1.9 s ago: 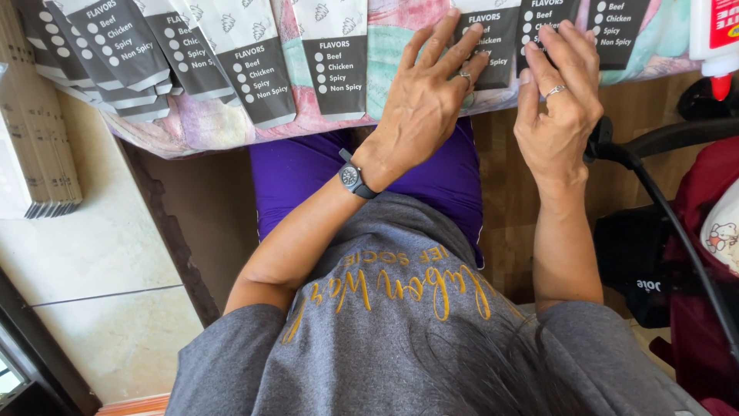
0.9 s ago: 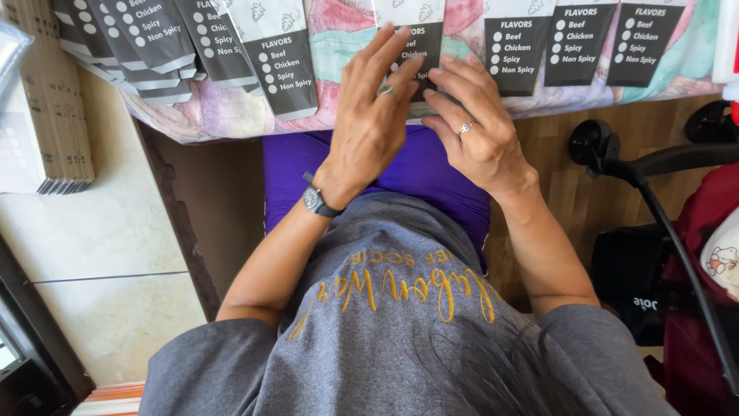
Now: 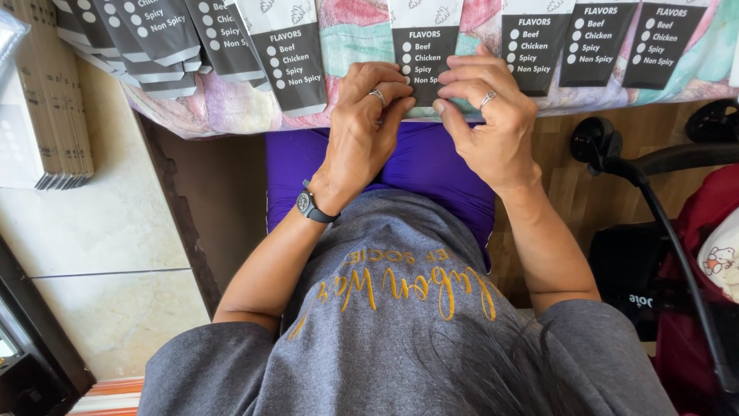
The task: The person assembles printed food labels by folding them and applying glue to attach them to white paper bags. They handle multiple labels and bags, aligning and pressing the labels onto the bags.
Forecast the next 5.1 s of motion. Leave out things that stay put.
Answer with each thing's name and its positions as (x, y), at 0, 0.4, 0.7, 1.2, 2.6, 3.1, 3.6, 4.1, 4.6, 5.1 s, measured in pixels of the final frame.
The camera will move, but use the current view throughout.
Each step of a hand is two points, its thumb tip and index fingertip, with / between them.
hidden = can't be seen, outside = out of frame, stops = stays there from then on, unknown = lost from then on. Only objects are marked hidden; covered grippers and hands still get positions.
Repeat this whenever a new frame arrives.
white paper bag with black flavors label: (425, 51) (425, 50) (466, 46) (471, 39) stops
white paper bag with black flavors label: (288, 57) (288, 57) (288, 57) (288, 57) (405, 48) (399, 49) (401, 52) (403, 52) (409, 53) (404, 43)
white paper bag with black flavors label: hidden hidden hidden hidden (276, 47) (276, 47) (276, 47) (276, 47) (276, 47) (302, 44)
left hand: (410, 92)/(411, 94) (404, 94)/(432, 65) (441, 83)/(466, 58) (364, 81)/(398, 33) (409, 109)/(408, 86) (395, 109)/(398, 97) (399, 93)/(397, 88) (388, 99)/(409, 68) (390, 92)/(414, 67) (317, 89)/(341, 23)
right hand: (435, 92)/(441, 97) (484, 83)/(474, 78) (526, 75)/(525, 55) (531, 79)/(531, 56) (416, 101)/(420, 86) (405, 103)/(414, 97) (412, 87)/(418, 93) (455, 84)/(445, 74) (460, 86)/(465, 67) (412, 88)/(408, 72)

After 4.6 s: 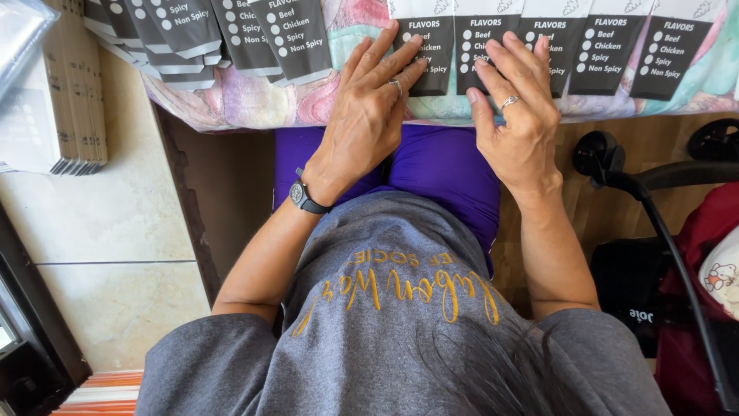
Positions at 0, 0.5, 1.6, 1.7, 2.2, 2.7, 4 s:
white paper bag with black flavors label: (296, 38) (320, 34) (352, 44) (352, 44) (351, 45) (357, 46) (352, 37)
left hand: (402, 85)/(426, 62) (330, 81)/(358, 16) (354, 104)/(352, 89) (353, 103)/(352, 90) (345, 83)/(350, 76) (350, 84)/(364, 61) (177, 14)/(188, 9)
right hand: (470, 82)/(475, 63) (424, 81)/(421, 65) (358, 100)/(373, 90) (360, 98)/(373, 91) (384, 74)/(375, 88) (419, 77)/(414, 66) (346, 89)/(341, 66)

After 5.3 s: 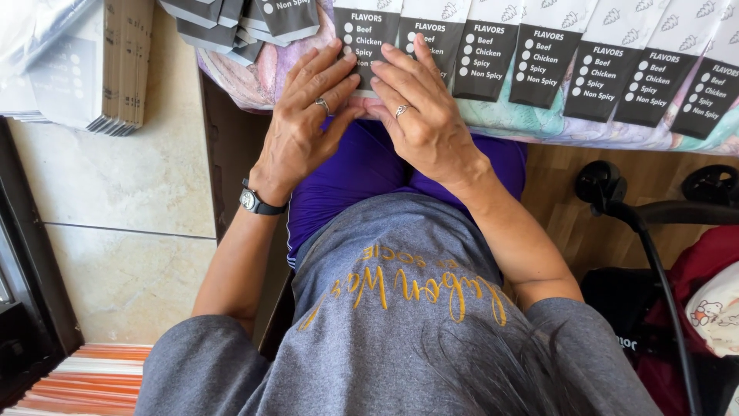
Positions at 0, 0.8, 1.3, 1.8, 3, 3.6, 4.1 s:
white paper bag with black flavors label: (366, 44) (368, 50) (376, 29) stops
white paper bag with black flavors label: (289, 17) (289, 17) (268, 6) hidden (303, 45) (306, 49) (312, 37)
left hand: (364, 103)/(361, 79) (346, 85)/(358, 78) (289, 8)/outside unknown
right hand: (363, 98)/(372, 82) (389, 81)/(382, 90) (393, 81)/(376, 76) (391, 80)/(372, 76) (313, 99)/(318, 83) (322, 81)/(328, 95) (331, 81)/(334, 82)

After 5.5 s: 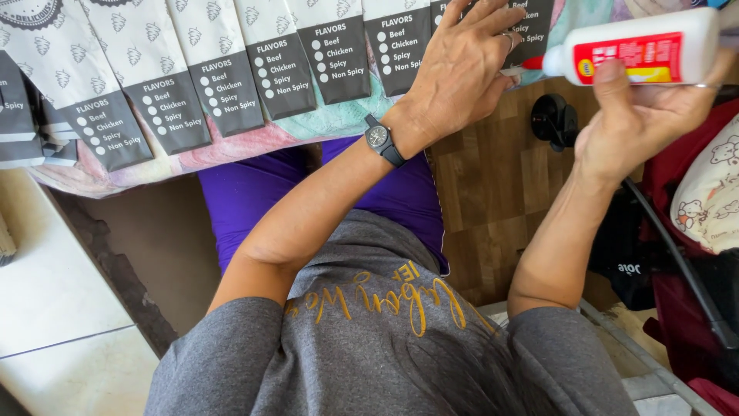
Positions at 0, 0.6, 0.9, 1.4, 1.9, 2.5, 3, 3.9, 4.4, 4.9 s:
white glue bottle with red nozzle: (633, 53) (657, 64) (610, 67) (604, 68) (637, 71) (540, 67) (558, 66) (614, 69) (502, 68) (529, 69)
left hand: (510, 79)/(509, 44) (515, 69)/(507, 46) (503, 57)/(508, 50) (500, 64)/(506, 50) (465, 44)/(455, 58) (462, 85)/(454, 60) (466, 84)/(455, 58) (441, 61)/(459, 55) (408, 95)/(403, 63) (405, 83)/(403, 62)
right hand: (604, 55)/(696, 33) (639, 62)/(727, 55) (589, 73)/(673, 52) (587, 69)/(666, 54) (627, 72)/(712, 65) (522, 77)/(587, 60) (536, 75)/(615, 48) (592, 74)/(699, 64) (487, 82)/(555, 42) (510, 80)/(574, 62)

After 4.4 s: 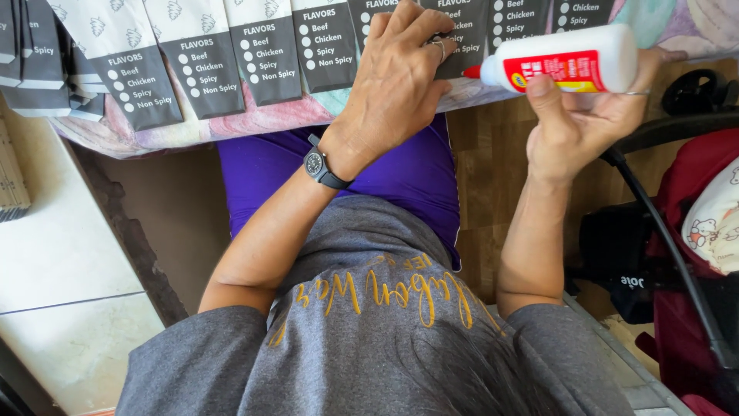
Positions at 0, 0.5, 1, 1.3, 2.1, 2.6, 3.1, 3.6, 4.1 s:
white glue bottle with red nozzle: (557, 62) (583, 67) (555, 67) (574, 68) (509, 65) (494, 65) (434, 62) (431, 63) (378, 72)
left hand: (447, 85)/(447, 49) (446, 71)/(447, 49) (424, 50)/(449, 45) (383, 46)/(396, 46) (382, 73)/(384, 60) (366, 60)/(386, 55) (333, 94)/(329, 67) (338, 91)/(333, 67) (323, 64)/(327, 66)
right hand: (538, 76)/(619, 40) (562, 77)/(632, 63) (534, 77)/(625, 50) (558, 79)/(660, 44) (489, 80)/(550, 58) (476, 77)/(537, 51) (418, 75)/(477, 37) (412, 77)/(468, 52) (364, 87)/(410, 57)

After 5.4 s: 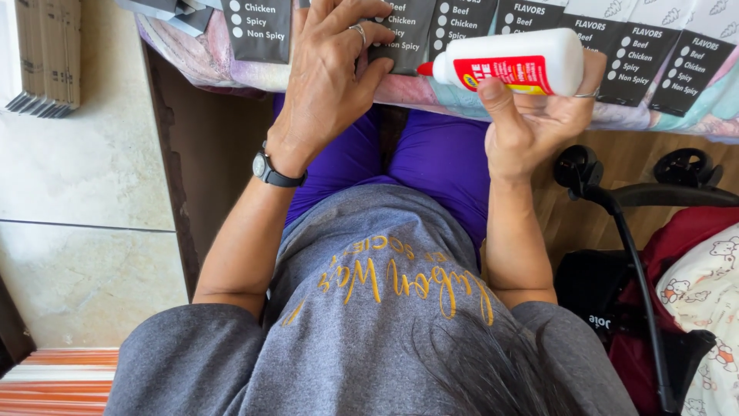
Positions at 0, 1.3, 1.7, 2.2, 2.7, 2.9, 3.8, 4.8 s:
white paper bag with black flavors label: (699, 54) (699, 54) (699, 54) (699, 54) (699, 54) (699, 54) (699, 54) (662, 61)
white paper bag with black flavors label: (326, 29) (333, 32) (335, 39) (336, 39) hidden hidden hidden outside
white paper bag with black flavors label: (259, 29) (259, 29) (259, 29) (259, 29) (259, 40) (254, 42) (260, 38) outside
white glue bottle with red nozzle: (510, 65) (358, 43) (423, 53) (410, 60) (318, 38) (285, 34) (284, 35) outside
left hand: (387, 60)/(389, 43) (328, 82)/(321, 42) (324, 65)/(321, 42) (296, 41)/(323, 35) (257, 71)/(252, 34) (244, 77)/(250, 35) (228, 46)/(250, 36) (614, 99)/(658, 85)
right hand: (486, 76)/(547, 59) (349, 65)/(390, 28) (407, 66)/(462, 38) (396, 72)/(445, 45) (309, 59)/(347, 11) (273, 60)/(309, 8) (277, 61)/(314, 9) (670, 87)/(696, 78)

